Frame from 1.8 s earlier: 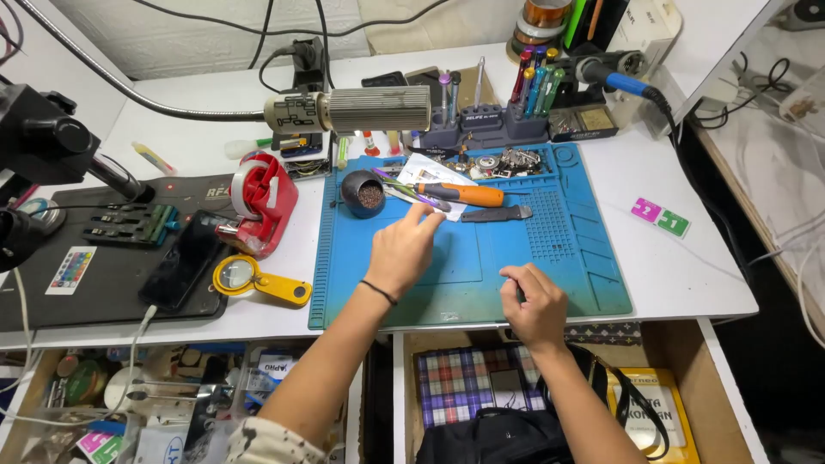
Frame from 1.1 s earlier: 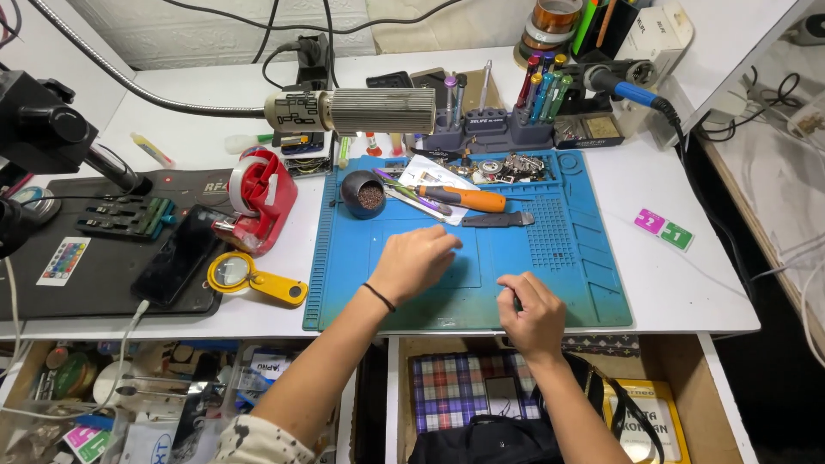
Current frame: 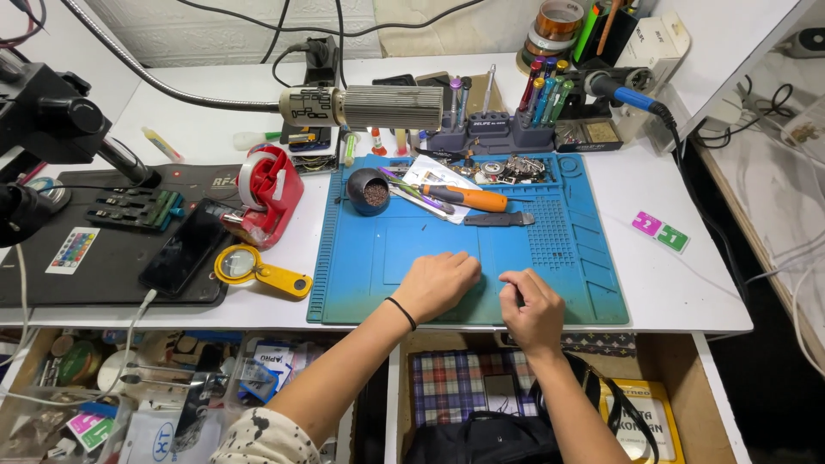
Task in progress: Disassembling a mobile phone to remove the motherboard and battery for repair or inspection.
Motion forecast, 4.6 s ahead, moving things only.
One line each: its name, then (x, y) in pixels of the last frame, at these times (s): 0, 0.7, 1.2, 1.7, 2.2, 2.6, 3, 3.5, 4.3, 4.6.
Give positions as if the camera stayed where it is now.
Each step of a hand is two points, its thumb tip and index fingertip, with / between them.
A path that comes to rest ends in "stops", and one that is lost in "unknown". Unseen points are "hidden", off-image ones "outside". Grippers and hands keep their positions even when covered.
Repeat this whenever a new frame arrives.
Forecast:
black round soldering tip cleaner: (369, 192) (369, 192) (357, 192) (344, 197) stops
orange rotary tool: (468, 198) (468, 198) (468, 198) (468, 198) (468, 198) (468, 198) (476, 180) (494, 268) (567, 258) (574, 258)
bunch of slim tools with purple brush: (416, 195) (416, 195) (416, 195) (416, 195) (416, 195) (416, 195) (416, 195) (416, 195) (398, 181) (422, 177)
left hand: (478, 276)/(465, 277) (382, 204)/(364, 151) (353, 214)/(358, 166) (417, 200)/(424, 200) (422, 199)/(436, 186) (424, 189)/(432, 182) (432, 177)/(434, 181) (467, 274)/(472, 256) (417, 210)/(426, 202) (441, 196)/(444, 188)
right hand: (512, 282)/(500, 282) (512, 284)/(499, 285) (510, 284)/(499, 285) (511, 284)/(499, 283) (511, 283)/(499, 283) (512, 284)/(499, 284) (511, 282)/(499, 284) (511, 282)/(507, 256) (552, 273)/(563, 261) (557, 272)/(567, 262)

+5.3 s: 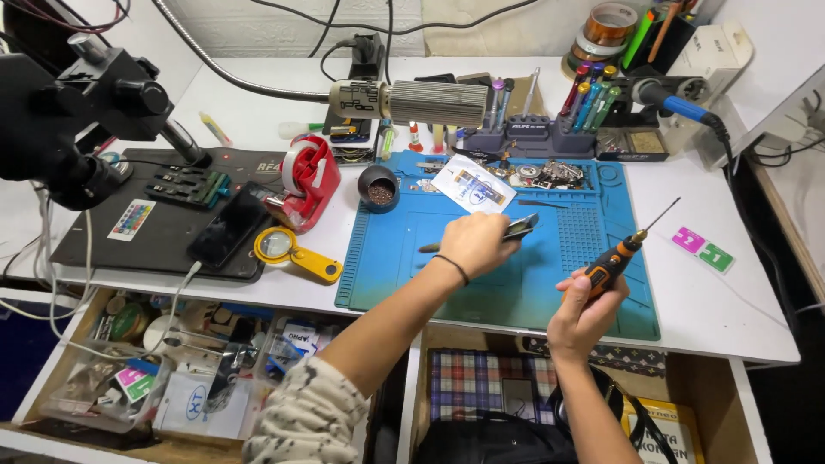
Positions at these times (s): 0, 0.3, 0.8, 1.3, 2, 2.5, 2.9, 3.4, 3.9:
orange rotary tool: (608, 266) (605, 267) (595, 265) (580, 265) (433, 322) (315, 222) (332, 247) stops
bunch of slim tools with purple brush: (505, 232) (357, 233) (328, 222) (338, 235) stops
flat black pry knife: (445, 246) (350, 274) (344, 241) (347, 242) (347, 242) (347, 242) (347, 242) (347, 242) hidden
left hand: (515, 249)/(502, 239) (368, 247)/(352, 252) (343, 227)/(328, 209) (465, 263)/(464, 228) (444, 333)/(431, 306) (313, 241)/(300, 229) (316, 197)/(320, 200) (351, 111)/(345, 103) (352, 108)/(341, 96)
right hand: (587, 276)/(598, 267) (583, 277)/(597, 267) (580, 275)/(592, 267) (563, 276)/(575, 268) (554, 313)/(586, 265) (555, 306)/(580, 261) (556, 300)/(574, 258) (554, 292)/(571, 257) (551, 291)/(565, 260)

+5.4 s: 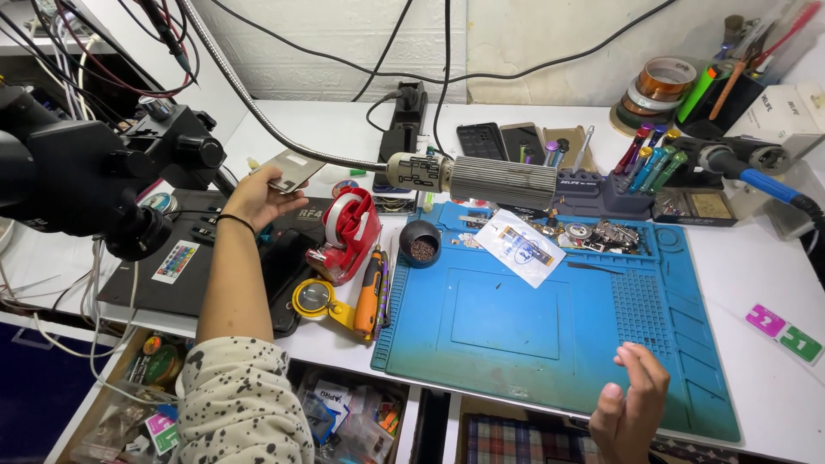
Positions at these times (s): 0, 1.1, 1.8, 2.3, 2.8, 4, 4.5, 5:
silver phone back cover: (294, 169) (298, 203) stops
smartphone body with battery and motherboard: hidden hidden hidden hidden (423, 211) (543, 366) stops
phone display panel with orange flex cable: hidden hidden hidden hidden (423, 217) (544, 372) stops
left hand: (280, 173)/(278, 181) (365, 159)/(358, 151) (399, 165)/(375, 140) (405, 160)/(379, 133) (410, 220)/(387, 198) (515, 341)/(513, 291) (492, 283)/(489, 282) (499, 279)/(493, 277)

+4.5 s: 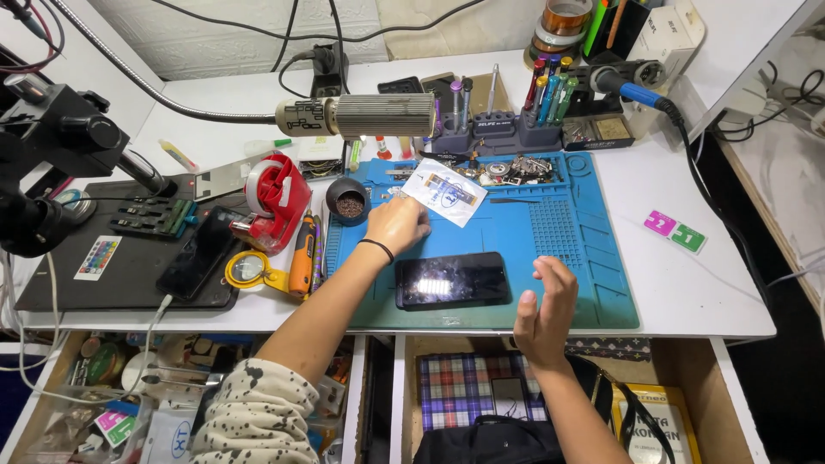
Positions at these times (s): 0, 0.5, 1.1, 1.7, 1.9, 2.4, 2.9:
left hand: (426, 229)/(423, 228) (428, 222)/(424, 222) (468, 189)/(471, 179) (347, 193)/(352, 182) (305, 188)/(312, 178) (441, 261)/(447, 260) (527, 273)/(531, 266)
right hand: (532, 292)/(533, 260) (529, 292)/(531, 260) (527, 291)/(528, 259) (528, 290)/(528, 259) (526, 290)/(526, 259) (518, 286)/(516, 263) (526, 273)/(524, 267)

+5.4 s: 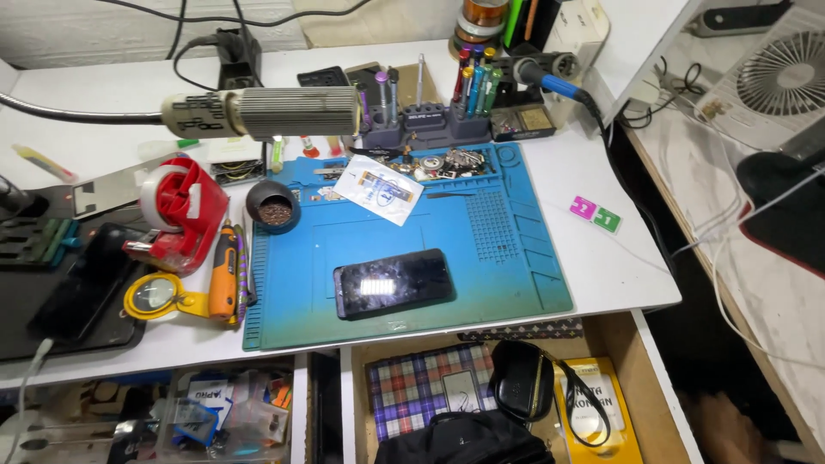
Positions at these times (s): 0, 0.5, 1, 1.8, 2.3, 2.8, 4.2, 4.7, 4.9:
smartphone body with battery and motherboard: (394, 286) (394, 286) (394, 286) (397, 291) (396, 282) (401, 271) (392, 278) (396, 287) (398, 289)

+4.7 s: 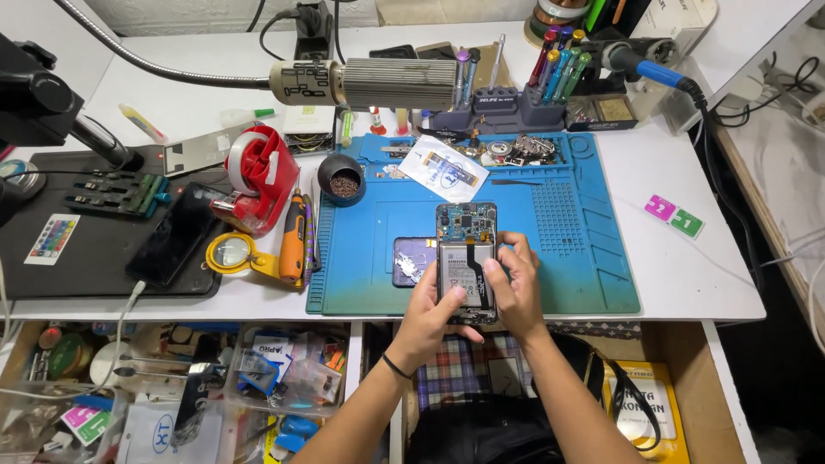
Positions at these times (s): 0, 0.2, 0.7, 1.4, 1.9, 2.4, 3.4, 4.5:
bunch of slim tools with purple brush: (311, 235) (311, 235) (311, 235) (311, 235) (311, 235) (311, 235) (298, 213) (362, 250)
smartphone body with battery and motherboard: (467, 262) (470, 263) (491, 255) (524, 247) (508, 244) (529, 238) (550, 233) (551, 232)
left hand: (466, 288)/(466, 261) (467, 289)/(469, 261) (447, 296)/(472, 257) (486, 316)/(461, 249) (468, 300)/(448, 241) (411, 259)/(415, 247) (280, 244)/(283, 230) (355, 276)/(348, 274)
right hand: (488, 263)/(487, 279) (487, 267)/(478, 272) (509, 256)/(491, 276) (538, 262)/(517, 267) (527, 260)/(510, 242) (539, 237)/(511, 227) (557, 236)/(531, 229) (558, 234)/(533, 230)

